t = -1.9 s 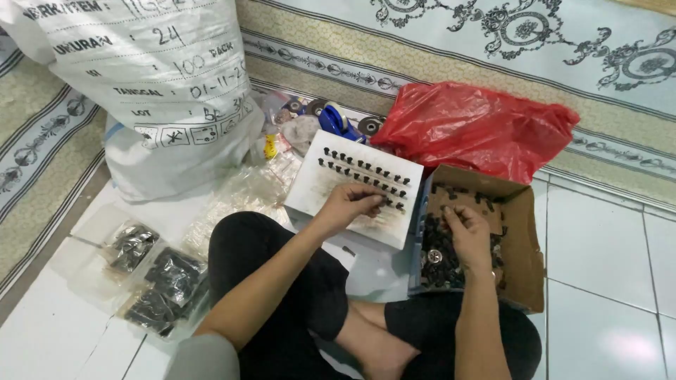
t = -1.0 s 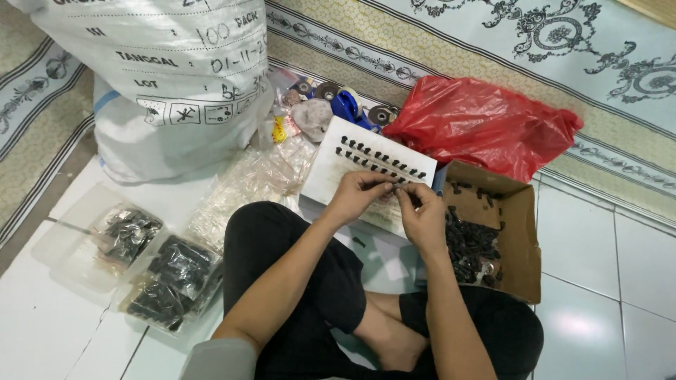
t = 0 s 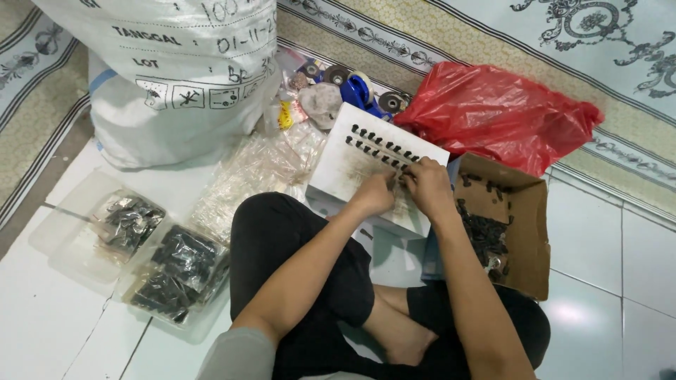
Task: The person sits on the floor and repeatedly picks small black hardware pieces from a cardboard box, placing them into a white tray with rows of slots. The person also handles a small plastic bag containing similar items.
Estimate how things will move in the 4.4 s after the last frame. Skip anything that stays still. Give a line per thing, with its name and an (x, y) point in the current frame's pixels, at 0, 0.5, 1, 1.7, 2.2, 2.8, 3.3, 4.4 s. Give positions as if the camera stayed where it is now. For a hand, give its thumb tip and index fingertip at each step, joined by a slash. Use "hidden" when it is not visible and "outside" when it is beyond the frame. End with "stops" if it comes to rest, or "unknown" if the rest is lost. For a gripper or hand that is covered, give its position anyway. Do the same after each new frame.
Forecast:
left hand: (392, 196)/(396, 176) (394, 199)/(395, 179) (405, 192)/(407, 175) (457, 230)/(456, 230) (456, 233)/(452, 238) (464, 218)/(462, 219) (474, 227)/(467, 237) (396, 168)/(400, 160)
right hand: (408, 176)/(407, 174) (403, 182)/(405, 179) (478, 195)/(479, 191) (468, 239)/(466, 237) (477, 238)/(474, 246) (472, 229)/(469, 240) (468, 232)/(467, 242) (421, 176)/(419, 172)

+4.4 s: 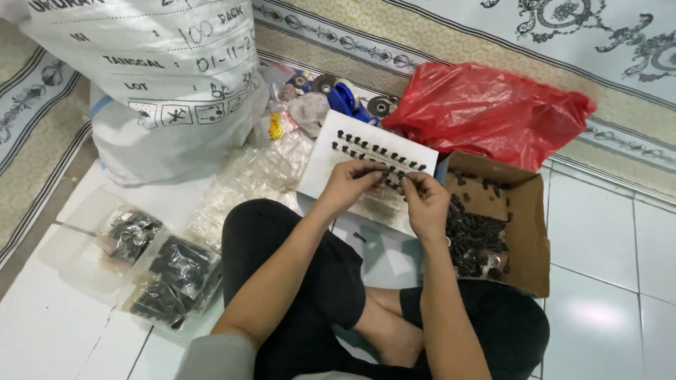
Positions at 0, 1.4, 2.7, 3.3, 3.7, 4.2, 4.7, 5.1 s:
left hand: (380, 174)/(385, 166) (379, 163)/(382, 155) (373, 199)/(375, 181) (453, 221)/(458, 214) (472, 228)/(470, 228) (470, 233)/(467, 237) (484, 224)/(478, 227) (477, 225)/(473, 231)
right hand: (406, 180)/(405, 177) (381, 167)/(382, 162) (386, 185)/(388, 178) (480, 241)/(488, 238) (479, 240)/(478, 237) (486, 241)/(484, 246) (485, 233)/(485, 245) (480, 227)/(482, 237)

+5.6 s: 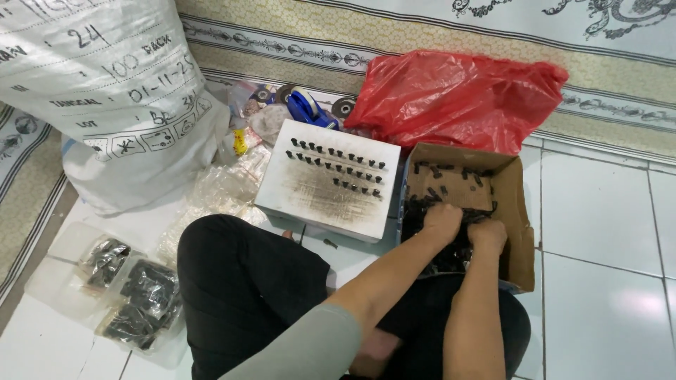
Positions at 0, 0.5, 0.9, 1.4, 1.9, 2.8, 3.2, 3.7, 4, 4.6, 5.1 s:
left hand: (450, 215)/(450, 222) (450, 211)/(449, 220) (435, 207)/(436, 214) (446, 211)/(446, 218) (461, 208)/(451, 203) (428, 209)/(425, 214) (441, 194)/(442, 194) (454, 226)/(453, 231) (464, 227)/(467, 225) (468, 219)/(466, 219) (454, 214)/(454, 207)
right hand: (477, 231)/(475, 234) (466, 226)/(464, 231) (464, 227)/(469, 234) (452, 216)/(455, 217) (448, 230)/(460, 216) (465, 228)/(464, 234) (467, 223)/(462, 233) (471, 231)/(467, 239) (467, 227)/(471, 234) (465, 219)/(466, 217) (487, 218)/(492, 214)

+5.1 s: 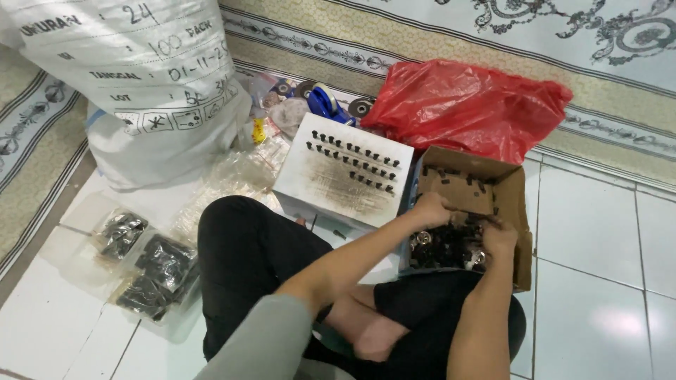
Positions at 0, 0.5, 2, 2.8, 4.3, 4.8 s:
small black hardware piece: (452, 209) (362, 168) (364, 158) (354, 170) stops
left hand: (453, 214)/(453, 208) (360, 175)/(362, 166) (360, 165)/(365, 156) (346, 180)/(352, 168) (479, 235)/(478, 234) (466, 231)/(469, 232)
right hand: (482, 221)/(487, 218) (401, 190)/(403, 178) (365, 166)/(366, 157) (365, 175)/(364, 170) (489, 256)/(490, 255) (482, 236)/(483, 240)

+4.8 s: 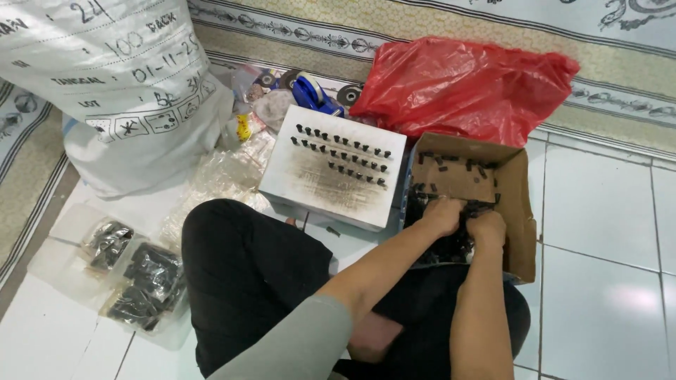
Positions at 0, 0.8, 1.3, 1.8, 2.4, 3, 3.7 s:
small black hardware piece: hidden hidden hidden (354, 162) (325, 147) (329, 149) (325, 157)
left hand: (457, 217)/(460, 218) (454, 207)/(456, 206) (461, 212)/(455, 223) (351, 170)/(356, 158) (322, 149)/(323, 138) (325, 152)/(328, 143) (317, 170)/(322, 153)
right hand: (474, 221)/(476, 224) (457, 215)/(458, 230) (473, 224)/(478, 229) (408, 176)/(407, 177) (332, 149)/(331, 149) (330, 153)/(332, 152) (337, 159)/(336, 153)

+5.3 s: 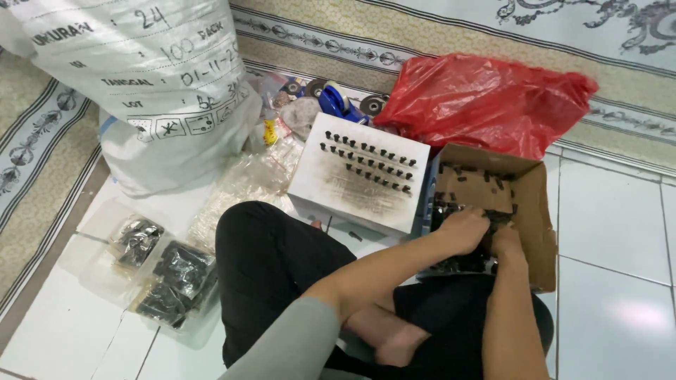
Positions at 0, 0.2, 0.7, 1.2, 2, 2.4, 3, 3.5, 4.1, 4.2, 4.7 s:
small black hardware piece: hidden hidden hidden hidden hidden hidden (392, 187) (378, 174) (370, 172) (371, 169) (361, 159)
left hand: (479, 228)/(478, 224) (471, 229)/(470, 229) (470, 222)/(467, 231) (466, 215)/(464, 224) (463, 214)/(466, 222) (471, 220)/(467, 227) (390, 187)/(397, 185) (373, 173)/(378, 170) (368, 171)/(373, 166) (367, 167)/(373, 163) (359, 159)/(363, 153)
right hand: (488, 234)/(498, 232) (479, 235)/(482, 230) (488, 232)/(486, 238) (477, 234)/(478, 240) (477, 230)/(479, 237) (485, 226)/(483, 230) (453, 193)/(453, 193) (388, 176)/(387, 175) (372, 174)/(373, 174) (373, 173)/(376, 169) (364, 160)/(363, 159)

